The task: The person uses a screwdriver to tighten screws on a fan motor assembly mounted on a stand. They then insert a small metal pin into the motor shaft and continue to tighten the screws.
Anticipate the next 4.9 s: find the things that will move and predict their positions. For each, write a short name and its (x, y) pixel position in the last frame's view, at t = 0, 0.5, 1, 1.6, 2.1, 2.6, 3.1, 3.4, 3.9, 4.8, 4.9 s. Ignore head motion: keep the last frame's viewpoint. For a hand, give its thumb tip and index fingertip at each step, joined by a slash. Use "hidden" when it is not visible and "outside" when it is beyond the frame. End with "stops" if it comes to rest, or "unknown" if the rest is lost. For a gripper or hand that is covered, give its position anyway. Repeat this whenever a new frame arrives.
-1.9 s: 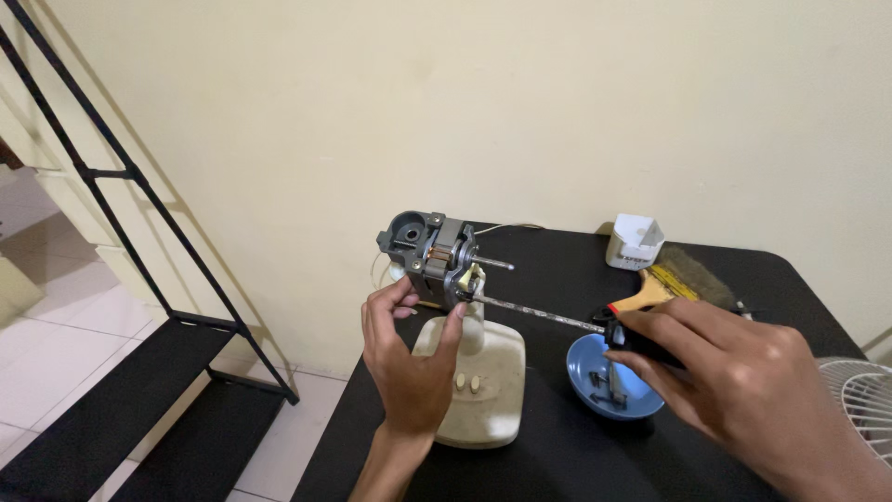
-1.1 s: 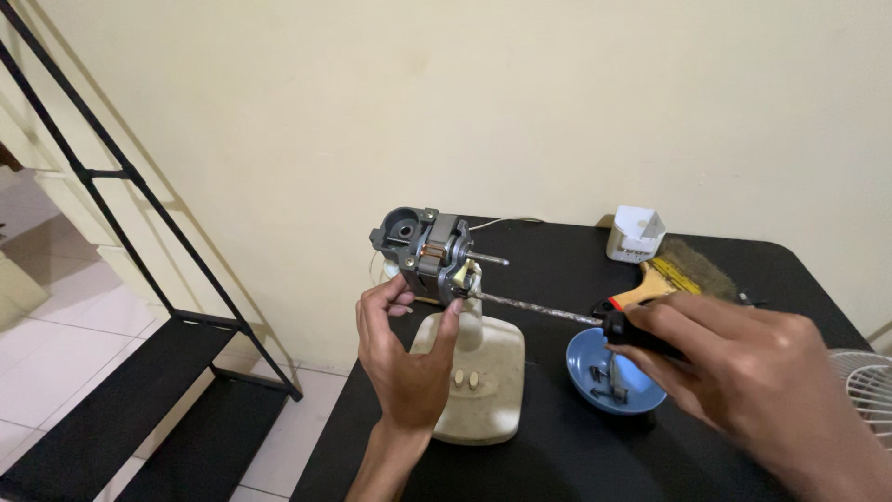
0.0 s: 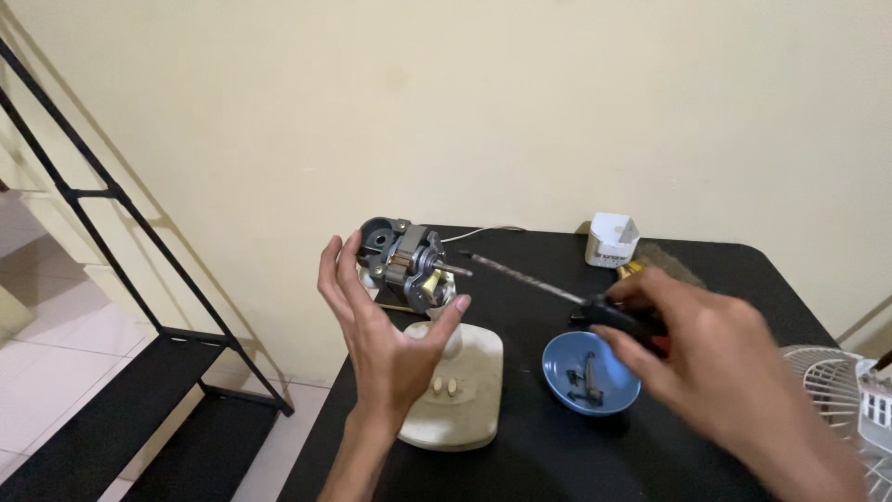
black and red screwdriver: (574, 300) (568, 310) (562, 320) (562, 315) (563, 303) (563, 300) (563, 297) (565, 294) (567, 293) (563, 300) (564, 304)
left hand: (459, 298)/(350, 237) (441, 287)/(400, 228) stops
right hand: (599, 335)/(621, 296) (592, 349)/(609, 314) (562, 360)/(600, 315) (579, 351)/(613, 312) (591, 338)/(622, 305) (596, 339)/(625, 305) (592, 328)/(621, 301) (588, 327)/(622, 300) (593, 328)/(617, 293) (587, 337)/(613, 308) (586, 333)/(611, 301)

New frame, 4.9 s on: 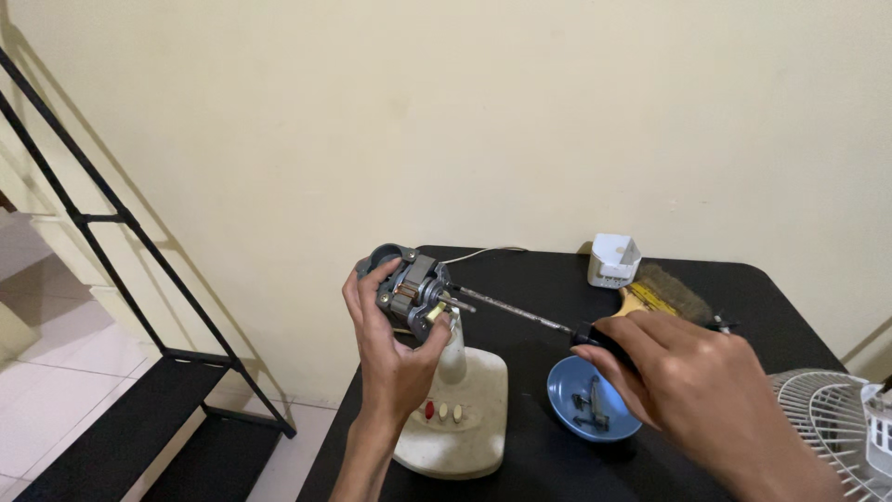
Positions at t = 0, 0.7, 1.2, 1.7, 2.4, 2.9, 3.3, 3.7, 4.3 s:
left hand: (440, 314)/(397, 258) (442, 316)/(395, 261) (443, 319)/(395, 264) (445, 317)/(393, 261) (449, 319)/(368, 255) (441, 312)/(400, 272) (443, 313)/(409, 271) (444, 309)/(404, 273) (442, 313)/(403, 276)
right hand: (588, 361)/(612, 328) (586, 363)/(608, 330) (593, 371)/(617, 335) (597, 369)/(622, 329) (590, 369)/(610, 331) (599, 381)/(607, 332) (586, 381)/(608, 340) (589, 378)/(586, 332) (585, 379)/(610, 345)

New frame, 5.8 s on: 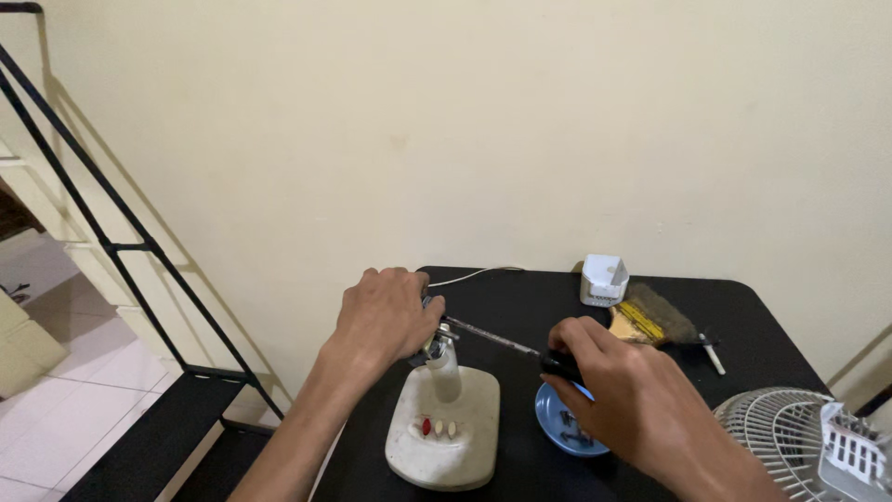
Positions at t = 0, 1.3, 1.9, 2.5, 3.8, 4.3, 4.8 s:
black and red screwdriver: (538, 354) (539, 348) (538, 344) (540, 351) (553, 348) (542, 385) (538, 383)
left hand: (437, 301)/(416, 296) (436, 295)/(416, 303) (434, 277)/(415, 314) (436, 277)/(415, 314) (433, 269)/(416, 289) (381, 322)/(364, 280) (385, 329)/(369, 287)
right hand: (546, 384)/(560, 348) (554, 382)/(569, 346) (559, 381)/(569, 349) (544, 383)/(564, 346) (559, 369)/(572, 338) (561, 414)/(564, 373) (545, 410)/(559, 372)

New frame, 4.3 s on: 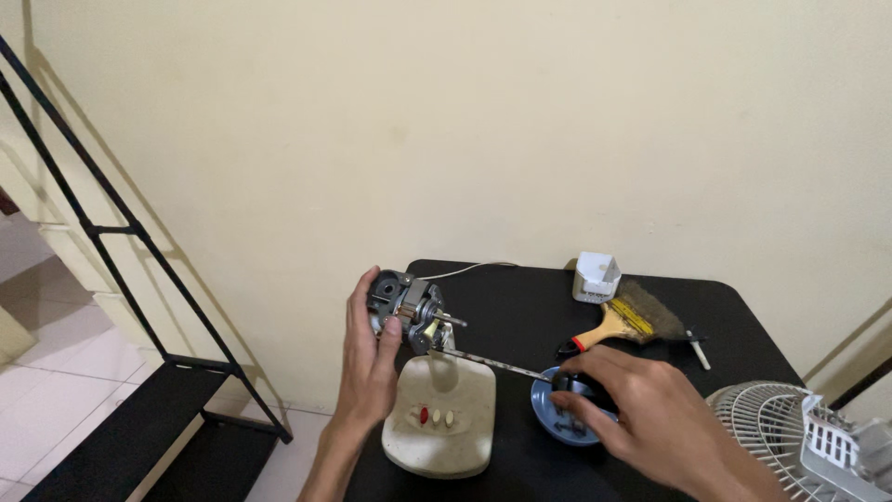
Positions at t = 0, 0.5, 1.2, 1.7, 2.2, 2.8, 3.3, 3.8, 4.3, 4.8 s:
black and red screwdriver: (545, 378) (497, 384) (492, 394) (481, 400) (556, 380) (613, 386) (614, 397) (614, 402) (682, 438) (682, 438)
left hand: (392, 312)/(372, 270) (394, 318)/(377, 277) (398, 322)/(396, 301) (398, 318)/(394, 295) (436, 355)/(360, 288) (433, 353)/(375, 317) (452, 363)/(391, 336) (460, 379)/(414, 343) (463, 385)/(452, 374) (479, 395)/(472, 383)
right hand: (565, 405)/(567, 366) (548, 401)/(562, 365) (553, 414)/(563, 378) (546, 417)/(566, 389) (601, 403)/(613, 385) (632, 425)/(636, 388) (632, 452)/(630, 401) (631, 463)/(622, 409) (582, 434)/(570, 406) (570, 410)/(571, 407)

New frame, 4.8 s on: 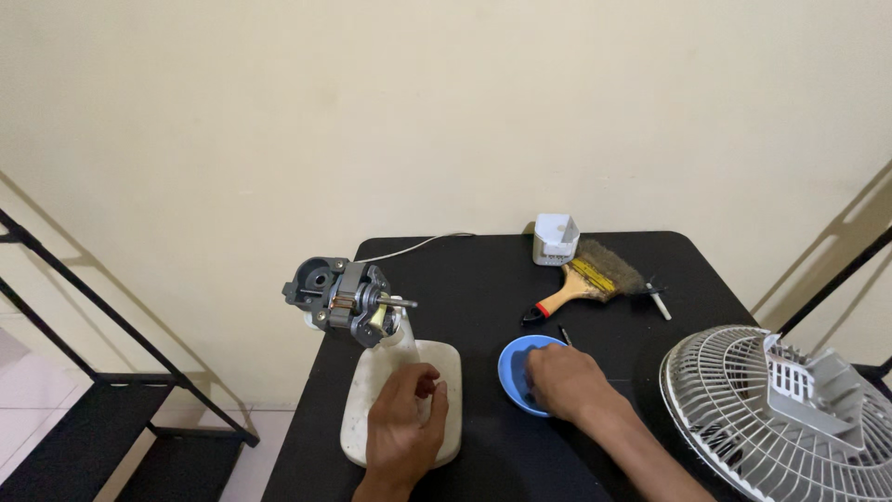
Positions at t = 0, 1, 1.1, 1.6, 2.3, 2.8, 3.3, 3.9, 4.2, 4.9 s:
small metal screw pin: hidden hidden (540, 350) (477, 392) (467, 385) (477, 358) (445, 313) (387, 332) (371, 329) (363, 329)
left hand: (441, 385)/(432, 373) (443, 387)/(434, 373) (445, 390)/(437, 369) (489, 425)/(472, 375) (471, 406)/(461, 396) (398, 380)/(380, 372) (386, 363)/(302, 335) (364, 337)/(278, 298) (360, 338)/(306, 301) (361, 337)/(303, 313)
right hand: (539, 384)/(540, 380) (528, 358)/(527, 342) (526, 359)/(525, 345) (482, 392)/(483, 384) (473, 392)/(471, 395) (484, 374)/(484, 369) (458, 320)/(456, 317) (403, 341)/(405, 330) (388, 335)/(390, 320) (381, 340)/(383, 325)

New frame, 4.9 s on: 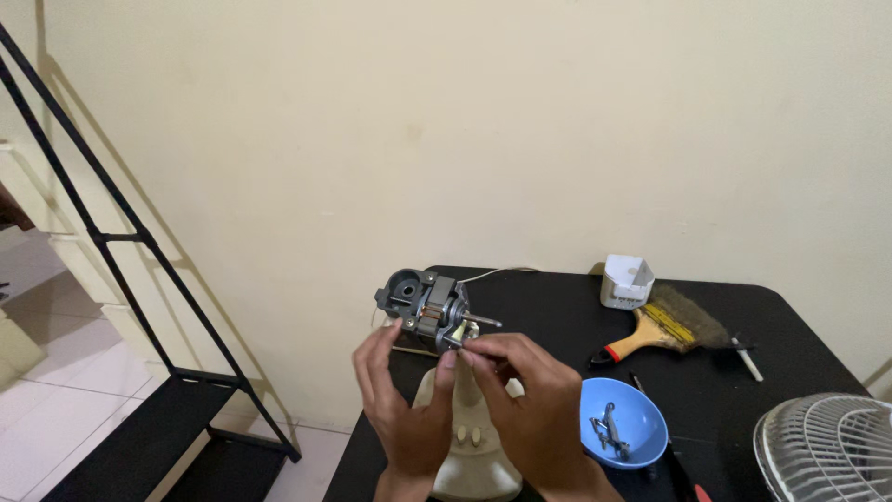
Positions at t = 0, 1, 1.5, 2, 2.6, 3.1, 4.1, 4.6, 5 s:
left hand: (448, 353)/(397, 323) (446, 359)/(399, 329) (450, 361)/(398, 327) (447, 365)/(399, 328) (446, 375)/(395, 329) (436, 434)/(395, 327) (453, 380)/(389, 333) (446, 389)/(399, 335) (424, 384)/(395, 336)
right hand: (471, 357)/(474, 343) (461, 351)/(464, 339) (459, 350)/(465, 339) (451, 353)/(461, 355) (462, 355)/(463, 342) (460, 356)/(462, 337) (453, 357)/(456, 340) (458, 349)/(474, 353) (456, 346)/(463, 347)

